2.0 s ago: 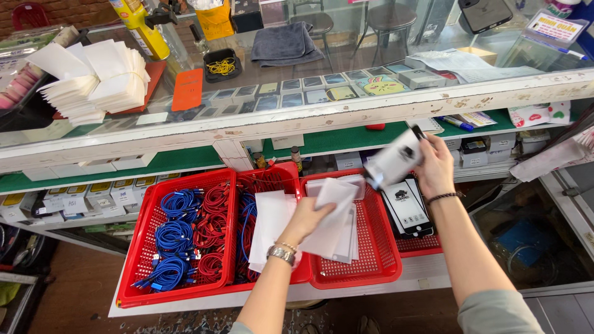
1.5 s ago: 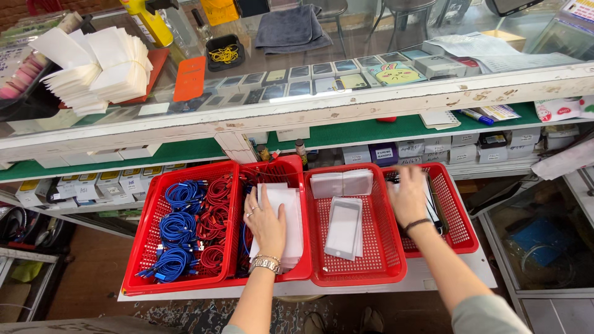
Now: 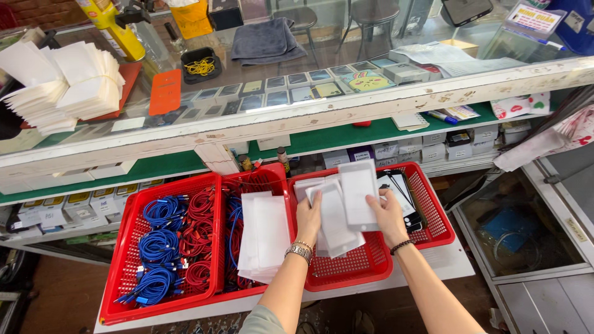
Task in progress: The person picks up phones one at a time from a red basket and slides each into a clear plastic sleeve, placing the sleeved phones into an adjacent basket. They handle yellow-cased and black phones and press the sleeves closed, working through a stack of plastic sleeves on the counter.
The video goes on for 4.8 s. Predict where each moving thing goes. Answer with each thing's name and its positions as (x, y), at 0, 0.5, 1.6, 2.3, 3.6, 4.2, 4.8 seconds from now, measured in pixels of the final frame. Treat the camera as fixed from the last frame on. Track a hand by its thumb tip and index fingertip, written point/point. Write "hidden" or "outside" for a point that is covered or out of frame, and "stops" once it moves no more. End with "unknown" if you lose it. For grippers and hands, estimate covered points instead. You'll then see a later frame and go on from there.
black-rimmed screen protector: (359, 195) (344, 195) (398, 200) (398, 200) hidden hidden hidden
translucent white sleeve: (359, 195) (344, 203) (272, 234) (265, 229) hidden hidden hidden
black-rimmed screen protector: (334, 218) (334, 244) (331, 236) (329, 212) (396, 197) (402, 201) (402, 201)
translucent white sleeve: (334, 218) (334, 244) (331, 236) (329, 212) (273, 223) (268, 231) (265, 229)
screen protector with ring logo: hidden hidden hidden hidden (329, 230) (327, 225) (327, 185)
translucent white sleeve: hidden hidden hidden hidden (329, 230) (327, 225) (333, 195)
left hand: (321, 192)/(322, 195) (341, 184)/(346, 184) (273, 209)/(248, 183) (331, 193)/(334, 190) (271, 210)/(258, 193) (288, 212)/(284, 199) (331, 186)/(336, 188)
right hand: (367, 198)/(369, 196) (349, 210)/(345, 200) (334, 220)/(348, 209) (353, 183)/(353, 175) (388, 196)/(400, 165) (331, 214)/(337, 214) (345, 202)/(344, 199)

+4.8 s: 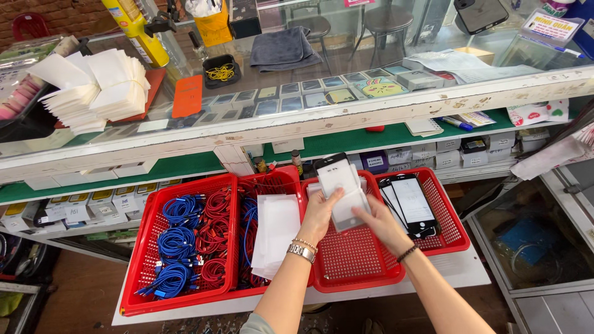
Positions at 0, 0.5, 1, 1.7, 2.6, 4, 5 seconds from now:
screen protector with ring logo: (340, 188) (398, 180) (406, 209) (409, 202) (413, 207) hidden hidden
translucent white sleeve: (345, 198) (291, 219) (276, 231) stops
stack of black-rimmed screen protectors: (407, 206) (407, 206) (407, 206) (414, 195) (419, 202) (346, 212) (342, 202)
left hand: (343, 190)/(348, 192) (288, 204)/(279, 200) (383, 219)/(380, 209) (421, 219)/(387, 201) (397, 206)/(370, 198) (328, 205)/(326, 203) (333, 190)/(307, 198)
right hand: (357, 206)/(356, 203) (402, 153)/(407, 147) (405, 190)/(421, 172) (406, 203)/(420, 198) (408, 208)/(409, 203) (353, 204)/(347, 196) (341, 224)/(354, 192)

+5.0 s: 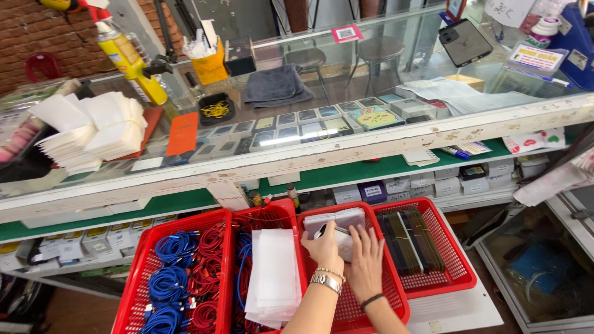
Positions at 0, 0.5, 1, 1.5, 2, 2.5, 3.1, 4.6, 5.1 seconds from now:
stack of black-rimmed screen protectors: (338, 239) (340, 220) (327, 210) (304, 232) (315, 226) (347, 243) (349, 238) (427, 217) (436, 235)
thin rubber band: hidden hidden hidden hidden (334, 197) (383, 214) (372, 236) hidden hidden
left hand: (332, 222)/(306, 230) (339, 217)/(333, 198) (323, 200)/(328, 199) (290, 221)/(309, 214) (293, 215)/(327, 201) (332, 232)/(363, 223) (348, 227)/(362, 231) (404, 246)/(397, 243) (273, 246)/(249, 242)
right hand: (341, 257)/(353, 224) (337, 249)/(335, 217) (340, 233)/(331, 226) (318, 133)/(323, 133) (343, 193)/(339, 203) (430, 189)/(429, 197) (400, 235)/(386, 245) (425, 235)/(438, 222) (342, 229)/(341, 214)

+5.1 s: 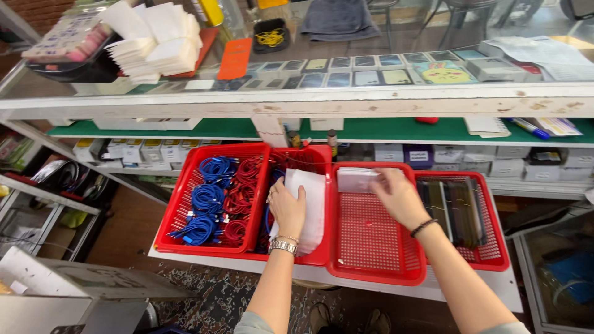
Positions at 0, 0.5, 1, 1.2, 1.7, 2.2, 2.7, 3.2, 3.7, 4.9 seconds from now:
bundle of sleeved screen protectors: (362, 180) (362, 180) (362, 187) (361, 186) (372, 196) (371, 193) (373, 196) (381, 182) (389, 186) (364, 214)
thin rubber band: hidden hidden hidden hidden hidden (412, 105) (404, 88) stops
left hand: (302, 187)/(281, 179) (312, 204)/(283, 190) (374, 202)/(360, 203) (366, 184)/(360, 193) (363, 173)/(377, 184) (356, 174)/(379, 175) (367, 182)/(371, 180) (370, 177)/(368, 166) (361, 196)/(360, 170) (368, 209)/(355, 205)
right hand: (374, 186)/(375, 172) (352, 195)/(354, 187) (371, 197)/(375, 184) (366, 208)/(374, 196) (377, 205)/(381, 207) (410, 106)/(415, 105) (448, 83)/(449, 70) (400, 200)/(396, 189) (397, 192)/(392, 182) (369, 217)/(381, 208)

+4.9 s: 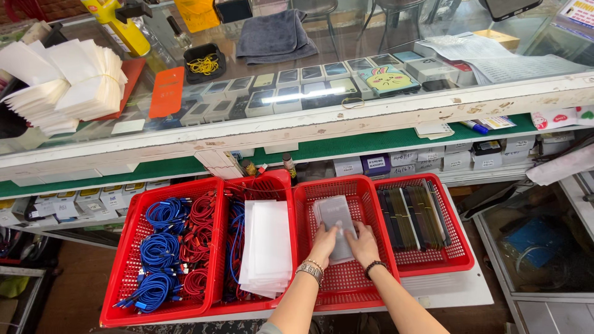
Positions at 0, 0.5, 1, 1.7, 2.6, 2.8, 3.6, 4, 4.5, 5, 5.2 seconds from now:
bundle of sleeved screen protectors: (336, 228) (336, 232) (341, 243) (341, 243) (340, 238) (336, 228) stops
black screen protector: hidden (348, 209) (369, 232) (422, 210) (408, 247) (408, 247) (408, 247) (408, 247) hidden hidden hidden
translucent white sleeve: hidden (346, 198) (354, 211) (342, 243) (275, 244) stops
black screen protector: hidden hidden hidden hidden (331, 221) (329, 211) (338, 226) (401, 174) (402, 205) (401, 211) (400, 212)
translucent white sleeve: hidden hidden hidden hidden (331, 221) (329, 212) (334, 235) (339, 249) (255, 243) (252, 250) (252, 250)
left hand: (339, 222)/(326, 219) (333, 207)/(321, 196) (358, 198)/(361, 197) (350, 228)/(350, 225) (319, 216)/(301, 186) (329, 198)/(318, 181) (350, 216)/(349, 215) (349, 224)/(346, 217) (259, 219)/(234, 199) (365, 222)/(367, 209) (401, 213)/(386, 197)
right hand: (342, 229)/(352, 217) (356, 212)/(353, 211) (366, 214)/(361, 213) (406, 186)/(417, 170) (335, 229)/(344, 217) (345, 222)/(342, 213) (359, 185)/(360, 181) (402, 177)/(404, 169) (405, 196)/(415, 181) (401, 205)/(420, 193) (398, 207)/(420, 192)

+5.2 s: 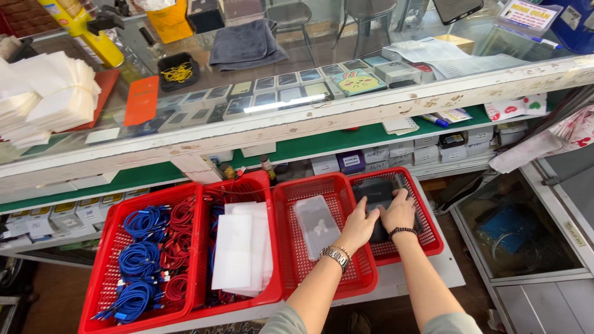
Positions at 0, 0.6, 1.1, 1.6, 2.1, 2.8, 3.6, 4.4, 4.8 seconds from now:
bundle of sleeved screen protectors: (316, 225) (316, 225) (318, 222) (311, 215) (308, 216) (296, 238) stops
black screen protector: hidden hidden hidden hidden hidden (332, 213) (370, 162) (385, 212) (385, 212)
translucent white sleeve: hidden hidden hidden hidden hidden (332, 213) (340, 230) (246, 243) (239, 244)
sleeved black screen protector: hidden hidden hidden hidden hidden hidden hidden (322, 220) (314, 209)
left hand: (379, 208)/(365, 193) (352, 190)/(349, 181) (312, 227)/(299, 228) (330, 223)/(316, 223) (307, 223)/(307, 219) (331, 195)/(333, 192) (349, 216)/(350, 215) (253, 214)/(223, 193) (310, 196)/(316, 195)
right hand: (377, 203)/(396, 187) (379, 208)/(384, 190) (331, 225)/(332, 209) (323, 256)/(332, 223) (322, 247)/(343, 219) (351, 218)/(349, 217) (381, 163)/(381, 155) (323, 237)/(340, 211) (329, 211)/(329, 205)

